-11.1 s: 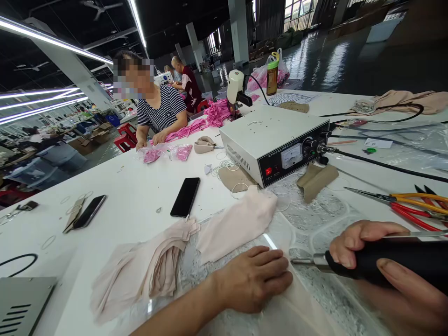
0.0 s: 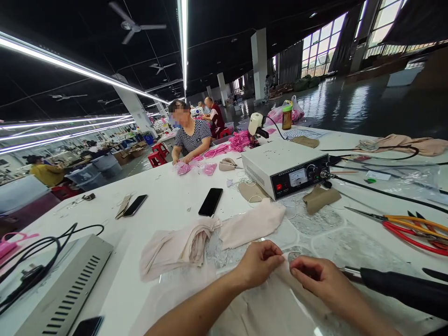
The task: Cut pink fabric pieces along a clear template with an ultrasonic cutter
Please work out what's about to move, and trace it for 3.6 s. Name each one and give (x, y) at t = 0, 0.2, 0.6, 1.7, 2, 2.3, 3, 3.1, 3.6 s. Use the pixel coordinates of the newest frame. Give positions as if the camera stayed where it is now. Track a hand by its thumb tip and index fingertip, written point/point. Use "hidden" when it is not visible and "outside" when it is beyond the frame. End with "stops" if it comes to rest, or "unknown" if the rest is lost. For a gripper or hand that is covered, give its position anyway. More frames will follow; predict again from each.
pale pink fabric piece: (270, 303) (272, 307) (277, 312) (278, 312) (277, 309) (278, 309) (273, 299) (276, 296) (290, 301)
left hand: (282, 259)/(281, 259) (278, 260)/(280, 258) (281, 268)/(287, 270) (278, 276)/(283, 278) (279, 277)/(284, 279) (283, 271)/(285, 281) (280, 258)/(280, 251) (287, 257)/(285, 253) (281, 288)/(287, 274)
right hand: (289, 267)/(294, 279) (290, 264)/(291, 275) (287, 266)/(286, 273) (286, 268)/(286, 278) (287, 270)/(289, 279) (288, 269)/(291, 280) (292, 262)/(294, 272) (295, 258)/(295, 268) (317, 283)/(309, 270)

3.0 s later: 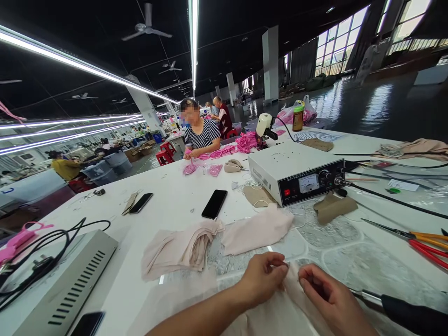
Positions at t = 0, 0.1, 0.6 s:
pale pink fabric piece: (277, 315) (280, 311) (296, 320)
left hand: (286, 269)/(286, 262) (293, 270)/(291, 264) (286, 303)/(293, 288)
right hand: (299, 276)/(302, 287) (303, 272)/(303, 283) (327, 303)/(318, 286)

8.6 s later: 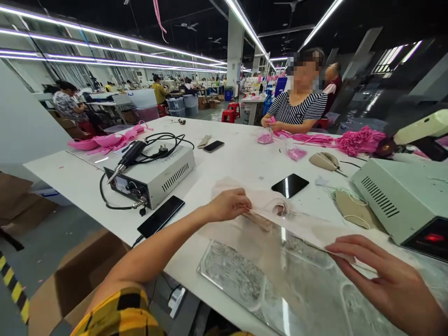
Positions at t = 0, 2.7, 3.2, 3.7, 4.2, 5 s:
pale pink fabric piece: (283, 219) (250, 197) stops
pale pink fabric piece: hidden (332, 241) (332, 241) (332, 241) (334, 237) (315, 258)
left hand: (247, 217)/(250, 218) (244, 186)/(244, 181) unknown

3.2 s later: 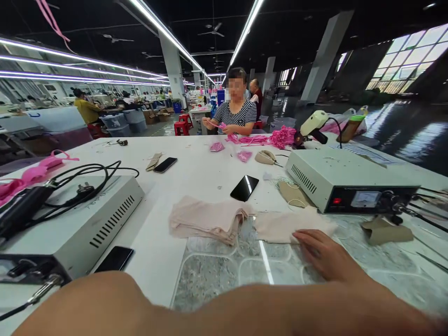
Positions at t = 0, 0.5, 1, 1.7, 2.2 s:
pale pink fabric piece: (290, 224) (290, 224) (289, 222) (281, 253) (281, 268)

